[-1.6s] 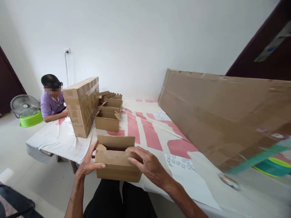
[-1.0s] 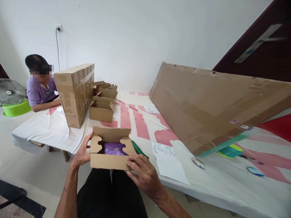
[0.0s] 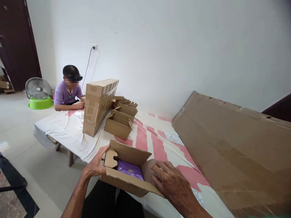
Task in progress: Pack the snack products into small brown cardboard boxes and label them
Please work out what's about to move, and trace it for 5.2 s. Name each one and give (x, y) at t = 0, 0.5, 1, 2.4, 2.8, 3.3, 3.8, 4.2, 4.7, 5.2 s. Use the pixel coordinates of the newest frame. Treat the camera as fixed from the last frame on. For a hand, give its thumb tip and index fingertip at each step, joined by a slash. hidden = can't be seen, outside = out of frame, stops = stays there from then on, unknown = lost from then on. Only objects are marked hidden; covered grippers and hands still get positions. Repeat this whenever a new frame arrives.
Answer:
left hand: (113, 173)/(111, 145) (115, 178)/(111, 145) (113, 174)/(112, 147) (112, 173)/(114, 150) (112, 172)/(114, 150) (112, 172)/(113, 150) (113, 172)/(114, 149) (112, 173)/(114, 150) (109, 170)/(112, 149) (114, 163)/(113, 146)
right hand: (154, 172)/(151, 174) (152, 175)/(154, 178) (149, 176)/(152, 177) (147, 177)/(148, 174) (147, 178)/(147, 175) (148, 178)/(146, 176) (147, 180)/(145, 177) (147, 180)/(146, 177) (149, 178)/(147, 176) (158, 171)/(154, 171)

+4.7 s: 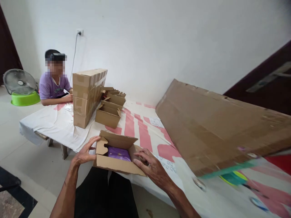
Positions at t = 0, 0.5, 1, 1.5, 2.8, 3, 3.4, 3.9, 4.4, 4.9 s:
small brown cardboard box with notched flaps: (117, 154) (119, 153) (121, 151) (122, 151) (119, 151) (120, 151) (119, 152) (121, 150) stops
purple snack pack: (119, 154) (119, 154) (119, 154) (119, 154) (117, 153) (117, 153) (118, 152) (131, 138) (121, 113) (117, 118)
left hand: (99, 158)/(101, 138) (104, 151)/(103, 136) (105, 149)/(104, 130) (107, 149)/(104, 130) (106, 162)/(100, 134) (106, 161)/(101, 135) (105, 162)/(101, 135) (101, 148)/(101, 127) (116, 117)/(113, 112) (114, 119)/(113, 120)
right hand: (134, 159)/(133, 157) (142, 152)/(138, 153) (151, 146)/(146, 144) (141, 153)/(140, 152) unknown

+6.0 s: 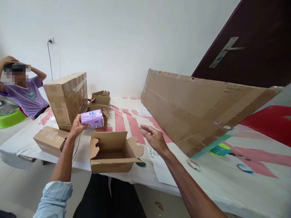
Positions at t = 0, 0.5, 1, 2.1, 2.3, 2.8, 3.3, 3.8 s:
small brown cardboard box with notched flaps: (113, 154) (114, 152) (116, 152) (117, 155) (116, 153) (118, 148) (100, 121) (100, 118)
purple snack pack: (92, 119) (96, 127) (97, 127) (101, 116) (102, 115) (102, 115) hidden hidden
green utility knife: (140, 163) hidden hidden hidden hidden hidden (135, 147) (136, 147)
left hand: (90, 126)/(86, 116) (95, 130)/(92, 124) (96, 135)/(94, 137) (105, 122)/(103, 124) (96, 126)/(96, 127) (104, 162)/(97, 137) (93, 129)/(88, 120) (102, 131)/(100, 135)
right hand: (139, 129)/(138, 127) (136, 154)/(133, 149) (136, 156)/(135, 150) (137, 159)/(133, 151) (138, 157)/(134, 150) (135, 156)/(134, 153) (134, 154)/(133, 151) (134, 154)/(133, 150)

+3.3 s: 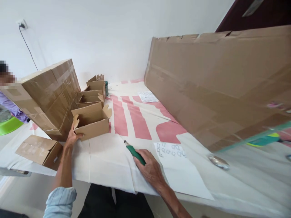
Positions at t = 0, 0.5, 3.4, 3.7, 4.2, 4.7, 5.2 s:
small taped brown cardboard box: (40, 151) (40, 151) (40, 151) (40, 151) (42, 150) (56, 155) (83, 168)
left hand: (85, 132)/(79, 121) (96, 132)/(95, 136) unknown
right hand: (136, 156)/(134, 152) (136, 156)/(134, 151) (135, 157)/(135, 152) (135, 157)/(134, 152) (140, 152)/(136, 149) (145, 151)/(141, 154) (135, 154)/(133, 150)

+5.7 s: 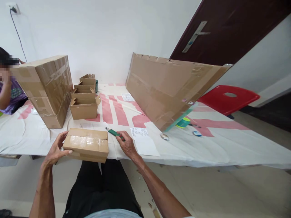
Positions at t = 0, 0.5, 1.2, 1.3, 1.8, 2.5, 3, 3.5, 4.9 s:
small taped brown cardboard box: (86, 145) (92, 144) (96, 145) (96, 146) (97, 147) (102, 146) (101, 146) (102, 144) (97, 150)
small white label sticker: hidden hidden hidden hidden hidden (83, 149) (81, 149) (85, 147) (98, 153)
left hand: (72, 150)/(69, 133) (80, 152)/(73, 135) (80, 154)/(77, 142) (80, 155)/(77, 143) (82, 154)/(80, 141) (93, 166)/(89, 139) (92, 169)/(84, 136) (93, 166)/(86, 135) (103, 163)/(95, 134)
right hand: (116, 137)/(114, 134) (113, 139)/(108, 133) (117, 139)/(111, 134) (117, 139)/(111, 134) (118, 140)/(112, 136) (124, 137)/(118, 137) (123, 137)/(118, 138) (122, 135)/(119, 136) (91, 144)/(90, 148)

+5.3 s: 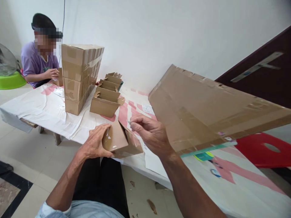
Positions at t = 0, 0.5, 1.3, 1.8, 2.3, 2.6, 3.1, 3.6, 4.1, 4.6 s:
green utility knife: (136, 138) (136, 138) (136, 138) (136, 138) (136, 138) (136, 138) (136, 138) (134, 141) (136, 132) (124, 132)
small taped brown cardboard box: (121, 140) (106, 137) (105, 134) (105, 135) (106, 135) (107, 136) (109, 138) (110, 139) (111, 141) (110, 143)
small white label sticker: (131, 124) (176, 152) (156, 144) (153, 143) hidden hidden hidden hidden hidden hidden
left hand: (114, 158)/(114, 126) (94, 142)/(90, 121) (92, 140)/(88, 124) (92, 140)/(88, 126) (94, 140)/(89, 125) (96, 139)/(91, 126) (95, 142)/(94, 127) (96, 139)/(95, 130) (96, 143)/(96, 131) (97, 144)/(96, 131)
right hand: (131, 123)/(131, 127) (171, 147)/(169, 150) (155, 146)/(151, 146) (153, 144)/(149, 145) (150, 147)/(148, 147) (151, 150)/(148, 147) (153, 153)/(148, 151) (134, 142)/(133, 140) (137, 135)/(134, 135) (122, 133)/(121, 137)

